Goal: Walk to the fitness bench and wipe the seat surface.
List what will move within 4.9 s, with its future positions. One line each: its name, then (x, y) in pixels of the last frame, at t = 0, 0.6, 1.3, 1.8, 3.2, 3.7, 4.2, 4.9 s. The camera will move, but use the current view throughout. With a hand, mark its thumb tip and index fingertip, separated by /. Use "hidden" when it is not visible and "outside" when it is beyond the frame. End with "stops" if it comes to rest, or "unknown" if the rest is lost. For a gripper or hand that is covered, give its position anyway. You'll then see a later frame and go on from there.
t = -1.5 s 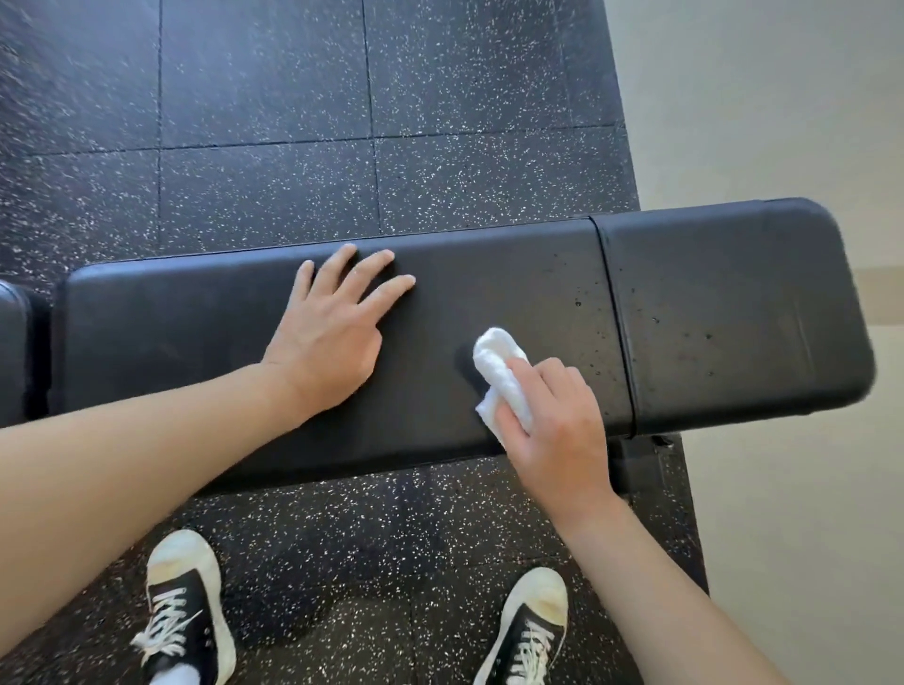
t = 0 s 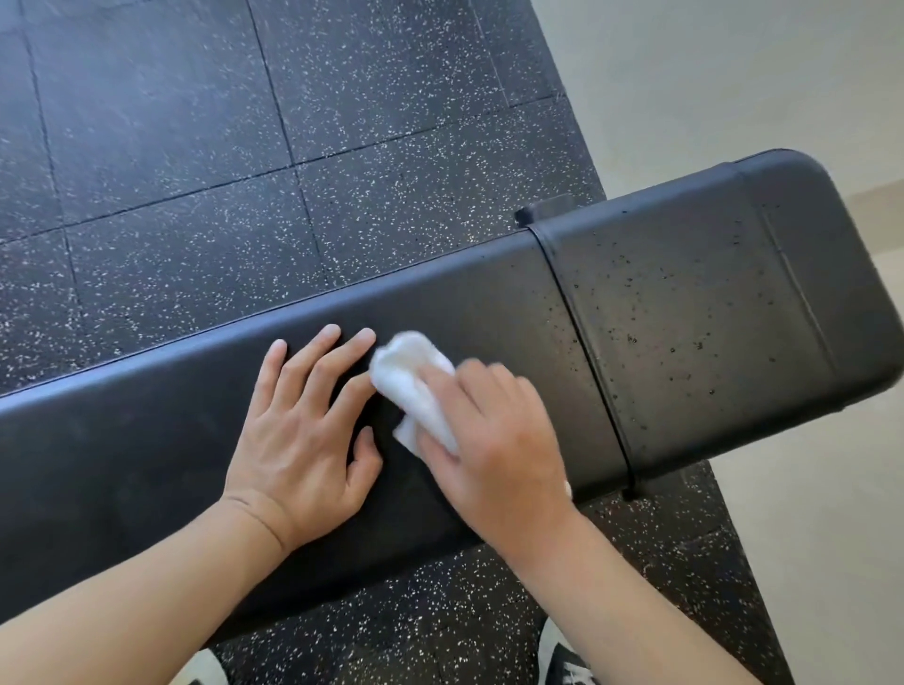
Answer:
white cleaning cloth: (415, 390) (397, 251) (372, 242) (499, 352) (526, 374) (336, 377) outside outside
left hand: (365, 428)/(379, 364) (365, 430)/(381, 362) (365, 429)/(379, 362) (363, 428)/(380, 361) (363, 431)/(382, 367) (168, 465)/(186, 394) outside outside
right hand: (425, 399)/(438, 376) (397, 279)/(423, 269) (380, 270)/(402, 262) (502, 365)/(508, 359) (538, 388)/(539, 380) (341, 393)/(350, 381) outside outside

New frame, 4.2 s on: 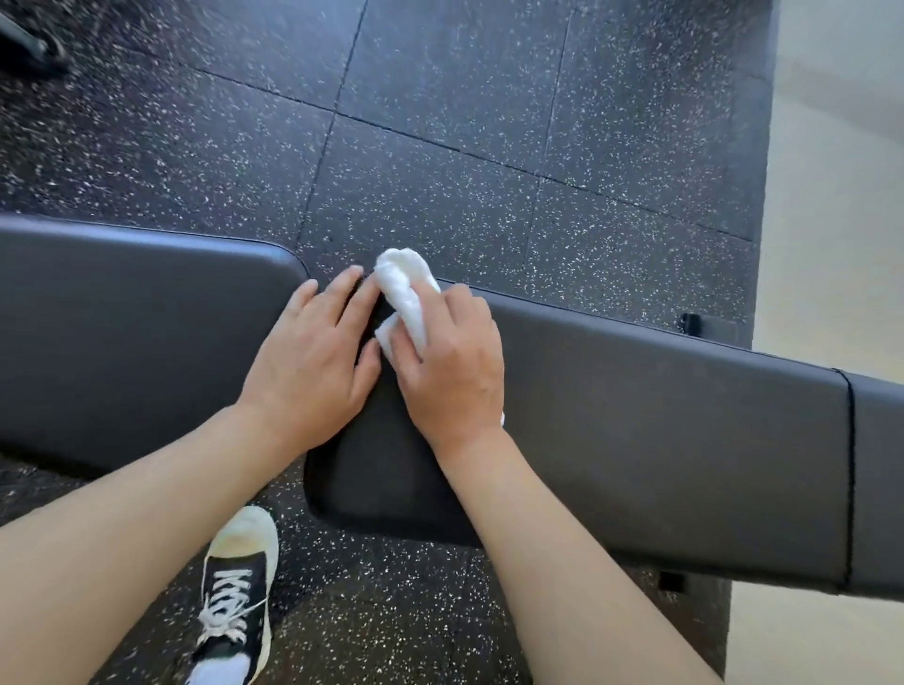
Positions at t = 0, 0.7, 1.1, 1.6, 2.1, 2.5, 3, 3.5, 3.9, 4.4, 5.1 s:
white cleaning cloth: (404, 295) (429, 258) (642, 316) (412, 250) (449, 262) (357, 251) (573, 298) (652, 315) (698, 326) (789, 348) (720, 320)
left hand: (374, 337)/(370, 277) (420, 300)/(388, 263) (417, 307)/(393, 257) (411, 313)/(362, 267) (402, 326)/(347, 284) (405, 327)/(359, 304) (434, 308)/(429, 279) (559, 308)/(547, 309) (641, 327)/(622, 332) stops
right hand: (399, 315)/(418, 290) (432, 262)/(448, 279) (676, 288)/(630, 315) (412, 250)/(444, 270) (443, 252)/(476, 283) (350, 238)/(394, 271) (571, 275)/(602, 318) (653, 299)/(677, 340) (708, 315)/(716, 341) (807, 352)/(805, 351) (732, 317)/(725, 339)

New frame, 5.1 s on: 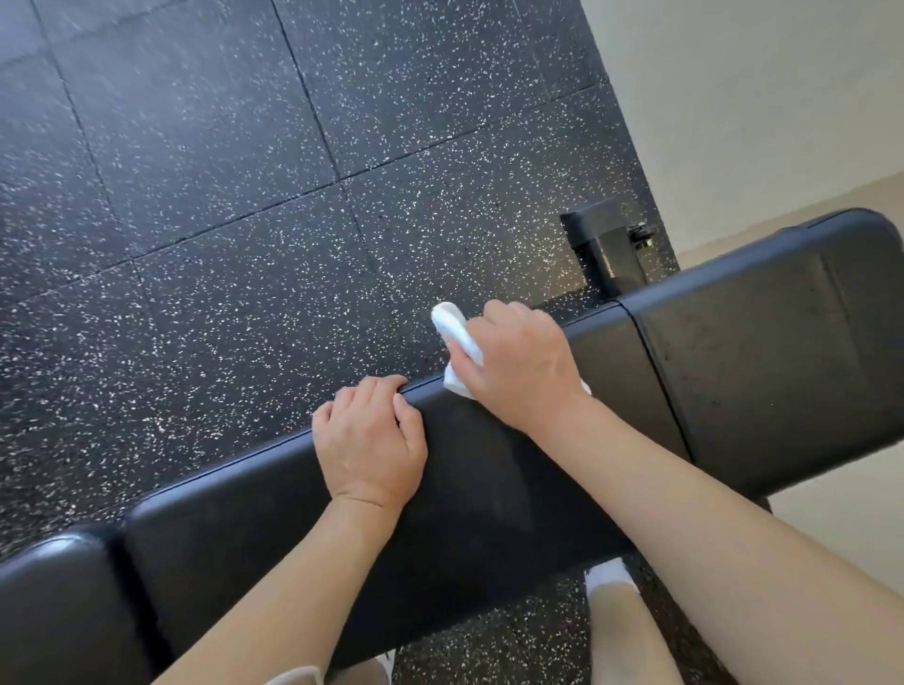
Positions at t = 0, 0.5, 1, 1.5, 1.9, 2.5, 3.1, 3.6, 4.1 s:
white cleaning cloth: (458, 342) (477, 444) (570, 449) (633, 485) (544, 544) (648, 561) (671, 543) (561, 585) (580, 583)
left hand: (393, 399)/(397, 389) (445, 433)/(426, 373) (490, 487)/(516, 425) (489, 480)/(525, 424) (491, 487)/(526, 432) (527, 513)/(582, 489) (521, 513)/(582, 490) (519, 511)/(579, 487) (520, 511)/(575, 480)
right hand: (461, 338)/(480, 350) (486, 467)/(500, 450) (564, 483)/(587, 470) (624, 511)/(637, 501) (531, 565)/(549, 559) (647, 559)/(649, 567) (675, 544)/(665, 549) (563, 580)/(562, 584) (578, 579)/(577, 582)

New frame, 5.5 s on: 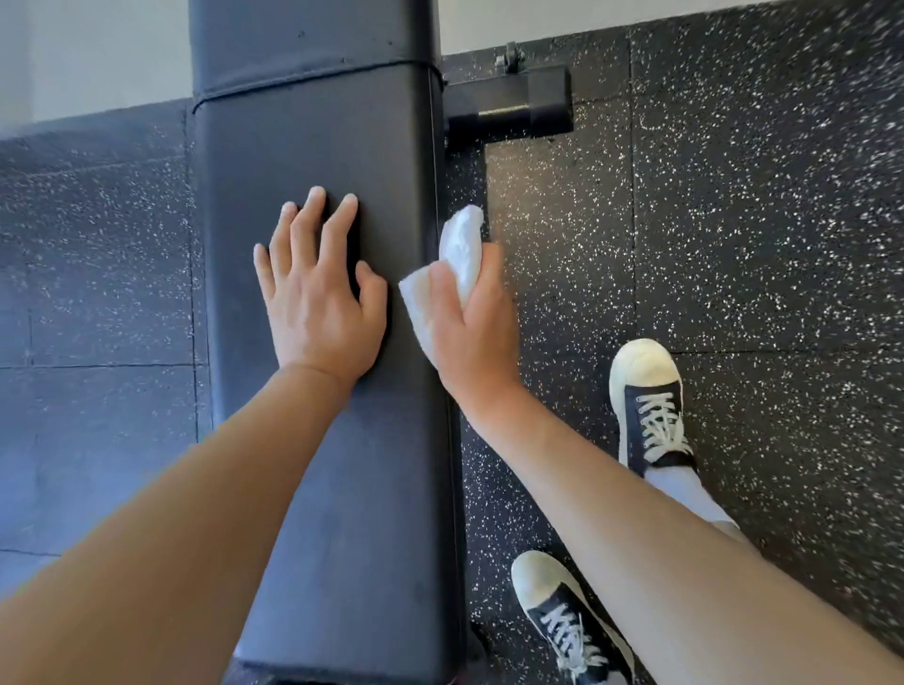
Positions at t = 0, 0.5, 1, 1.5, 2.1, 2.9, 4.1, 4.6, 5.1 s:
white cleaning cloth: (451, 268) (456, 419) (468, 551) (412, 366) (292, 275) (250, 290) (202, 226) (337, 195) (327, 34)
left hand: (358, 271)/(348, 204) (361, 466)/(344, 398) (362, 487)/(342, 420) (364, 488)/(342, 418) (369, 485)/(345, 416) (280, 352)/(234, 317) (288, 352)/(228, 317) (266, 295)/(236, 271) (244, 129)/(196, 123)
right hand: (442, 267)/(457, 275) (443, 416)/(461, 425) (460, 547)/(469, 552) (403, 387)/(432, 369) (301, 276)/(309, 250) (292, 303)/(282, 270) (221, 232)/(220, 204) (351, 190)/(346, 172) (333, 35)/(324, 20)

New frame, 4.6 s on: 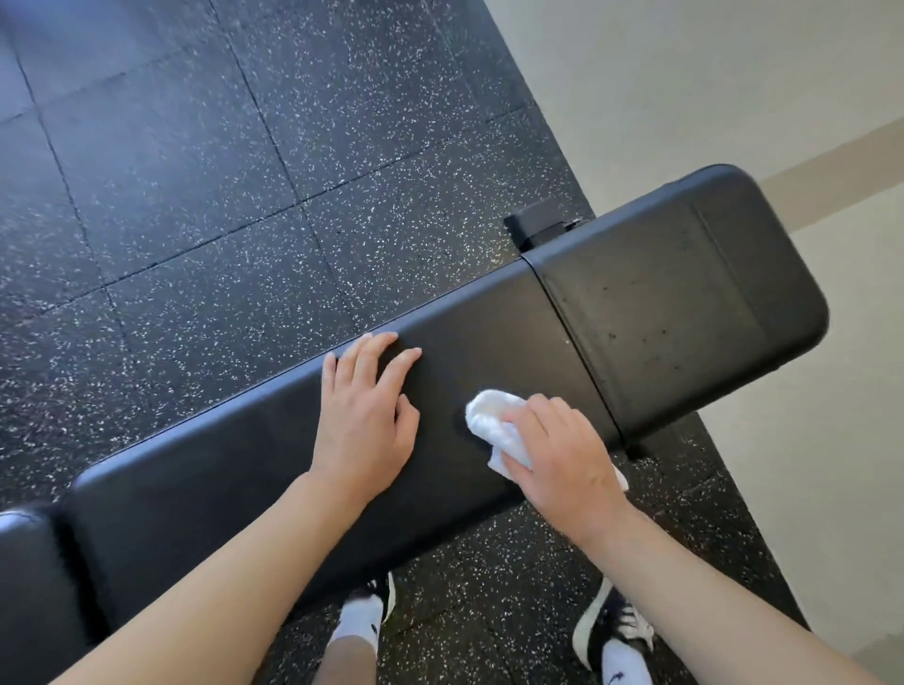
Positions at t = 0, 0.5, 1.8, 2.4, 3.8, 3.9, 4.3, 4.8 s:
white cleaning cloth: (499, 427) (612, 381) (520, 237) (563, 224) (586, 198) (551, 232) (656, 303) (589, 313)
left hand: (397, 398)/(406, 355) (520, 314)/(510, 267) (519, 314)/(499, 269) stops
right hand: (506, 441)/(518, 427) (613, 390)/(621, 373) (529, 256)/(540, 248) (572, 251)/(582, 236) (581, 194)/(606, 207) (548, 226)/(574, 239) (663, 288)/(675, 318) (592, 312)/(610, 319)

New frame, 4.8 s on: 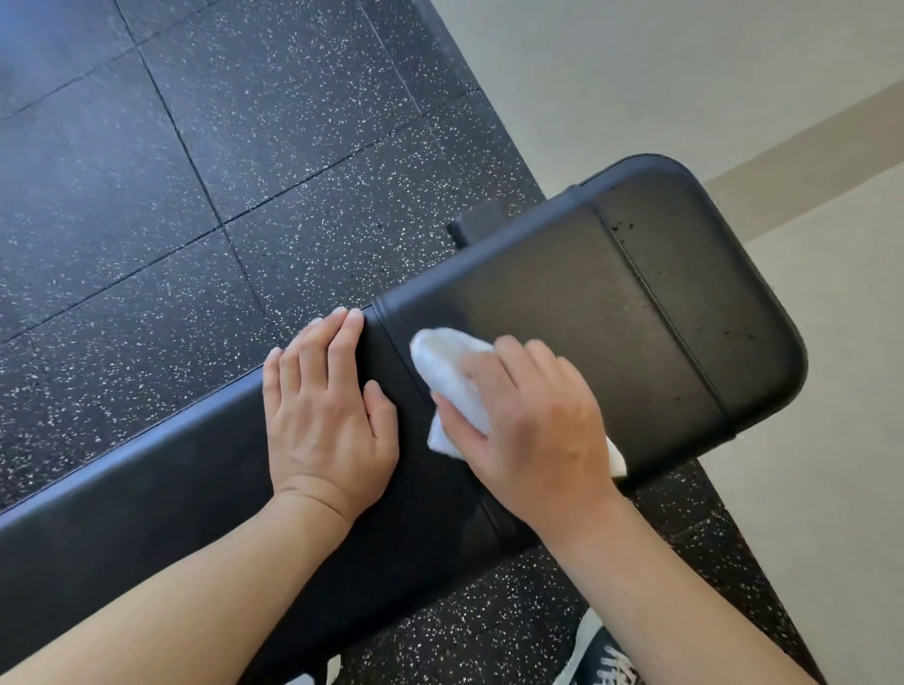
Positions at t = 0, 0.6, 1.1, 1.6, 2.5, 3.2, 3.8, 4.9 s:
white cleaning cloth: (453, 379) (463, 280) (595, 364) (490, 446) (685, 426) (722, 465) (685, 442) (417, 273)
right hand: (453, 379)/(487, 383) (462, 276)/(496, 294) (606, 349)/(623, 369) (505, 449)/(523, 462) (686, 428)/(694, 445) (729, 441)/(712, 462) (677, 436)/(681, 453) (440, 290)/(459, 275)

